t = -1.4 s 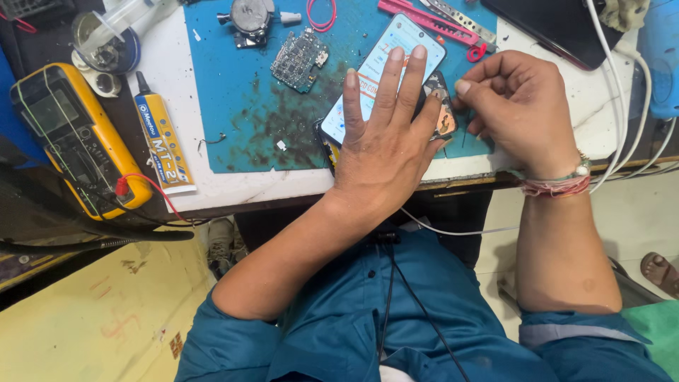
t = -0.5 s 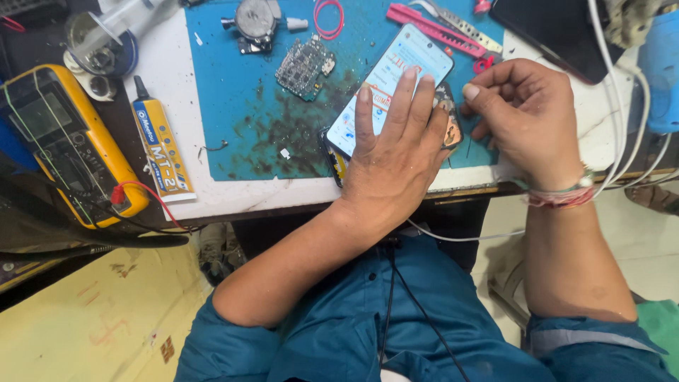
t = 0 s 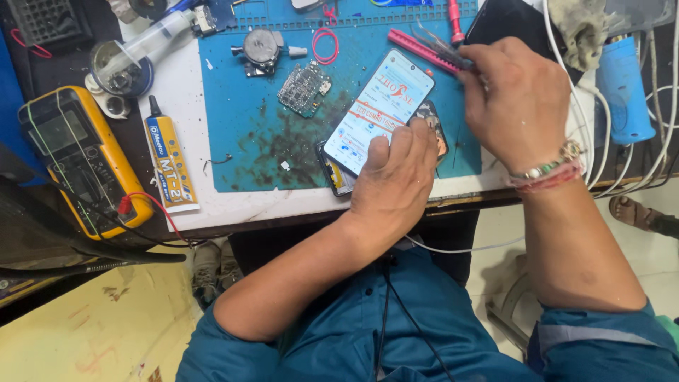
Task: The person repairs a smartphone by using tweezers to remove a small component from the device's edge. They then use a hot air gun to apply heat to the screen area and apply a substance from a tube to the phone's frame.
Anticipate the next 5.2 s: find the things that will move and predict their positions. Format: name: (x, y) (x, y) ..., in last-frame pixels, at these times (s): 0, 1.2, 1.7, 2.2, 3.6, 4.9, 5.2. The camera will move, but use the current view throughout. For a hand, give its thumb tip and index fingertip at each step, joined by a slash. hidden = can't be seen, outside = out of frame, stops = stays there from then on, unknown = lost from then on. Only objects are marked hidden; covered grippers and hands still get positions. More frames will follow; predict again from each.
metal tweezers: (446, 51) (436, 46) (502, 35) (508, 125) (473, 139) (469, 142) (462, 141)
right hand: (463, 71)/(462, 53) (454, 69)/(445, 59) (525, 31)/(503, 24) (477, 109)/(474, 97) (445, 123)/(447, 117) stops

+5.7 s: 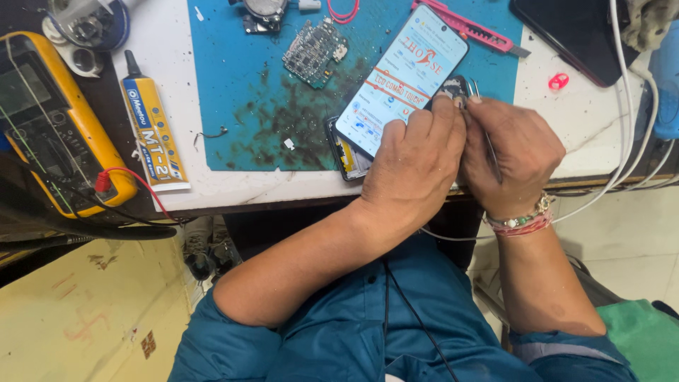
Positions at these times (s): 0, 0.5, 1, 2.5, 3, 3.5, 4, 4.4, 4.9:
metal tweezers: (487, 134) (501, 125) (507, 124) (496, 153) (494, 159) (494, 158) (493, 158) (492, 158) (496, 169)
right hand: (470, 114)/(474, 102) (484, 106)/(485, 95) (485, 107)/(484, 92) (477, 125)/(482, 118) (478, 132)/(481, 123) (480, 131)/(485, 124) (479, 136)/(482, 131) (480, 136)/(483, 127) (484, 143)/(486, 135)

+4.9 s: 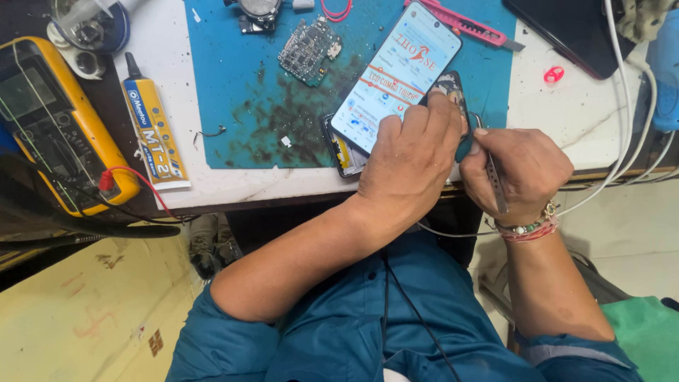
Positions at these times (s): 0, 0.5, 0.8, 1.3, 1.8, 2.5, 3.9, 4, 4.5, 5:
metal tweezers: (491, 166) (511, 143) (493, 146) (518, 147) (524, 143) (487, 253) (521, 161) (527, 158) (539, 123) (551, 89)
blue rotary tool with thin metal shaft: (667, 79) (667, 79) (667, 79) (667, 79) (667, 79) (667, 79) (667, 79) (667, 79) (667, 79) (672, 63)
left hand: (438, 143)/(446, 100) (437, 147)/(447, 100) (441, 151)/(454, 99) (434, 164)/(453, 102) (445, 150)/(453, 100) (425, 259)/(426, 244) (426, 160)/(441, 123) (425, 159)/(440, 122) (424, 162)/(439, 125) (418, 167)/(434, 126)
right hand: (479, 140)/(481, 132) (490, 124)/(491, 106) (479, 133)/(476, 110) (496, 136)/(504, 110) (501, 132)/(515, 106) (453, 263)/(441, 242) (493, 142)/(492, 139) (496, 140)/(494, 133) (546, 99)/(532, 133) (654, 104)/outside

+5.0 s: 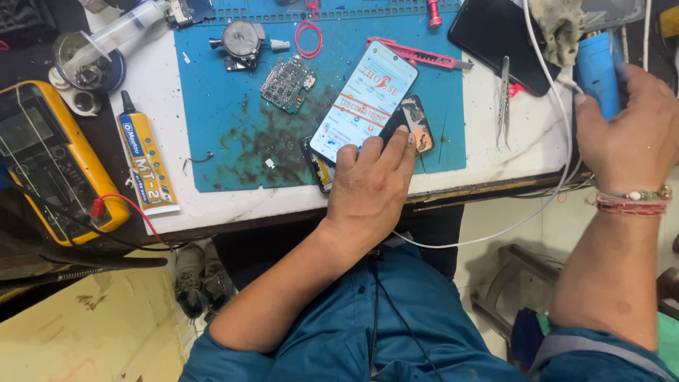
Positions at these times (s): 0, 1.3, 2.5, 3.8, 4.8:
blue rotary tool with thin metal shaft: (599, 76) (512, 196) (508, 199) (509, 199) (514, 196)
right hand: (591, 110)/(622, 87) (494, 213)/(516, 177) (489, 208)/(507, 180) (493, 210)/(510, 180) (499, 207)/(513, 177)

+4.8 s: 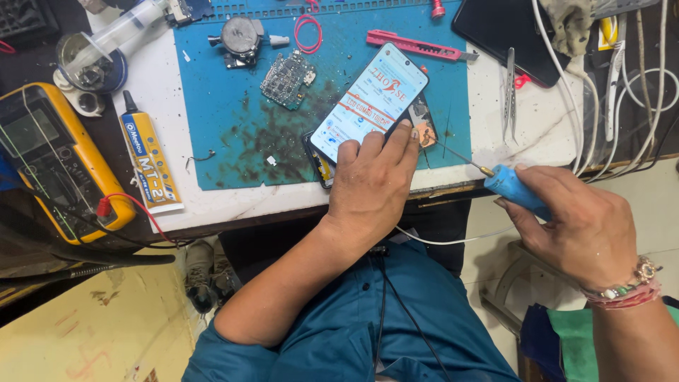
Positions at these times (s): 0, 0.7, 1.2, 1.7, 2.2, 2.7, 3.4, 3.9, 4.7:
opened smartphone with lit screen: (369, 109) (380, 96) stops
left hand: (398, 171)/(410, 132) (382, 169)/(404, 143) stops

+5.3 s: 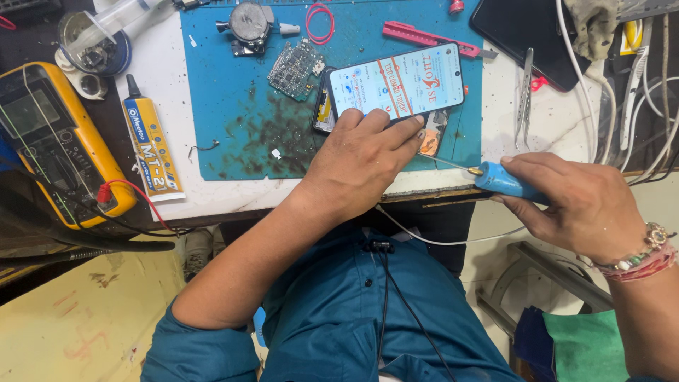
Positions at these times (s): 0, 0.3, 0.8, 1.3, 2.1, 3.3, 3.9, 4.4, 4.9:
blue rotary tool with thin metal shaft: (513, 184) (509, 184) (493, 180) (494, 182) (491, 181) (456, 185) (445, 185) (436, 186) (430, 186)
opened smartphone with lit screen: (397, 86) (397, 86) (395, 94) (388, 95) stops
left hand: (392, 160)/(416, 134) (395, 160)/(410, 136) (392, 163)/(313, 102) (390, 165)/(308, 102) (393, 165)/(307, 101) (392, 168)/(308, 100) (370, 160)/(302, 89) stops
right hand: (508, 204)/(508, 162) (499, 200)/(501, 163) (492, 198)/(484, 160) (494, 198)/(487, 160) (491, 197)/(483, 160) (455, 202)/(453, 163) (443, 199)/(439, 162) (434, 196)/(431, 161) (427, 198)/(422, 160)

